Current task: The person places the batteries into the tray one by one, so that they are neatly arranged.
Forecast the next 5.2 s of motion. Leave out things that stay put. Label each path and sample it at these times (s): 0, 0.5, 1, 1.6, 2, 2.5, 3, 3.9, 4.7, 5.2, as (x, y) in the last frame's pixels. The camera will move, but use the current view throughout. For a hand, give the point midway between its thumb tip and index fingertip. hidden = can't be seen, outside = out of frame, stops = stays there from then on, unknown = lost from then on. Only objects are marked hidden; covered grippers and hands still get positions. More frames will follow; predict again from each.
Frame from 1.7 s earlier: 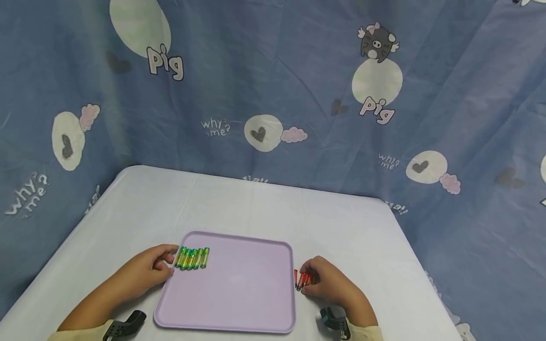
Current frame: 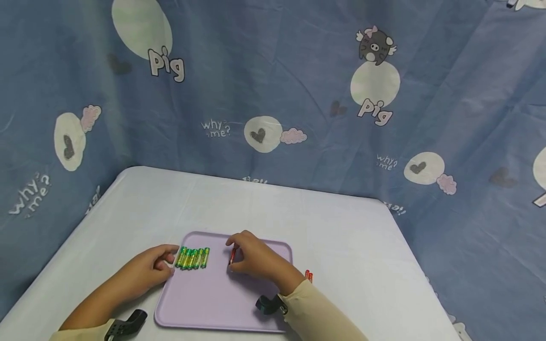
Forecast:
red and black battery: (232, 255) (219, 256) (212, 257) stops
right hand: (221, 256) (207, 257) (200, 256) (242, 245) (286, 250) (300, 268) (300, 274) (303, 277) (300, 278) (297, 273)

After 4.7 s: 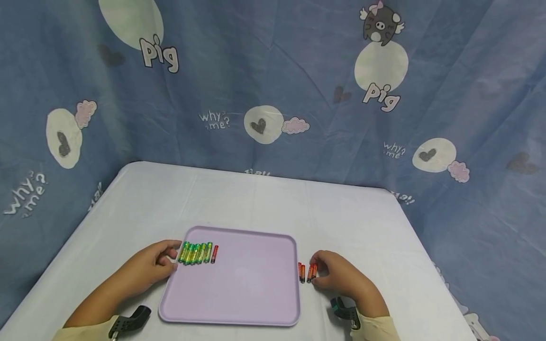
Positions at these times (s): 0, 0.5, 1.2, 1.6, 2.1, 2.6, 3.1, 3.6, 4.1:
red and black battery: (314, 271) (312, 265) (296, 258) (279, 257) (256, 251) (240, 245) (225, 247) (219, 253) (216, 252)
right hand: (304, 272) (301, 267) (286, 259) (269, 258) (247, 252) (231, 246) (217, 250) (211, 256) (208, 256)

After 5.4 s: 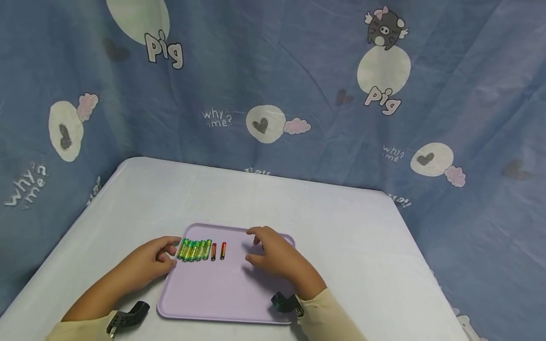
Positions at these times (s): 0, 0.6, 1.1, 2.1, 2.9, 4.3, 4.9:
red and black battery: (306, 271) (306, 271) (306, 271) (306, 270) (305, 262) (263, 247) (240, 250)
right hand: (240, 245) (273, 247) (292, 260) (293, 272) (295, 265) (254, 250) (233, 253)

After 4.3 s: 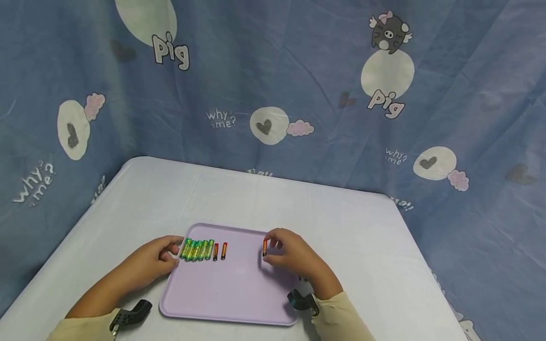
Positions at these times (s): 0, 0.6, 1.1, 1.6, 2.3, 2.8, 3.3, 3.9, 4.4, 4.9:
red and black battery: (265, 247) (243, 251) (231, 250) (224, 251) stops
right hand: (257, 250) (236, 253) (225, 253) (217, 253) (213, 253) (222, 254) (248, 248) (279, 245) (295, 254) (292, 267)

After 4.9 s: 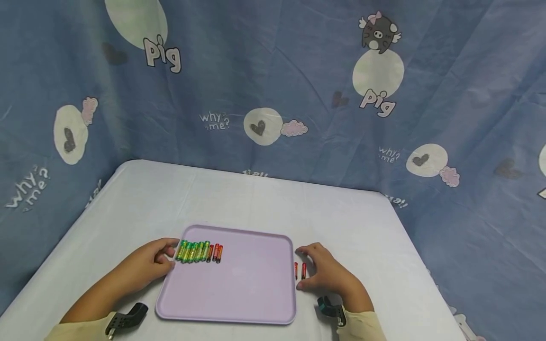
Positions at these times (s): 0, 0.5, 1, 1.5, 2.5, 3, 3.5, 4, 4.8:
red and black battery: (296, 271) (296, 271) (296, 267) (297, 264) (277, 251) (256, 251) (239, 251) (230, 254) (220, 256)
right hand: (289, 267) (287, 270) (288, 267) (288, 266) (269, 253) (248, 253) (233, 253) (224, 257) (214, 257)

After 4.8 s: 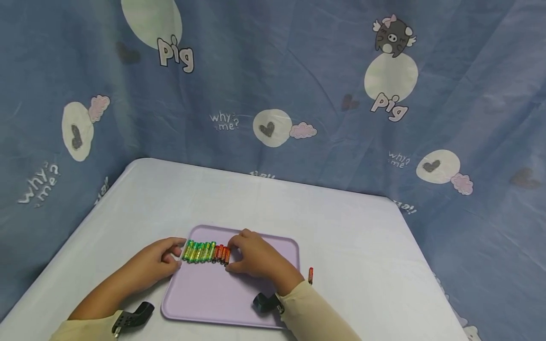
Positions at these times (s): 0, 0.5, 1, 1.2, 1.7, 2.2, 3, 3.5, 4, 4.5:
red and black battery: (311, 276) (311, 276) (311, 276) (311, 276) (311, 276) (311, 276) (311, 272) (308, 254) (254, 253) (240, 259)
right hand: (221, 258) (224, 258) (249, 252) (262, 250) (290, 254) (301, 267) (300, 272) (295, 254) (245, 253) (232, 261)

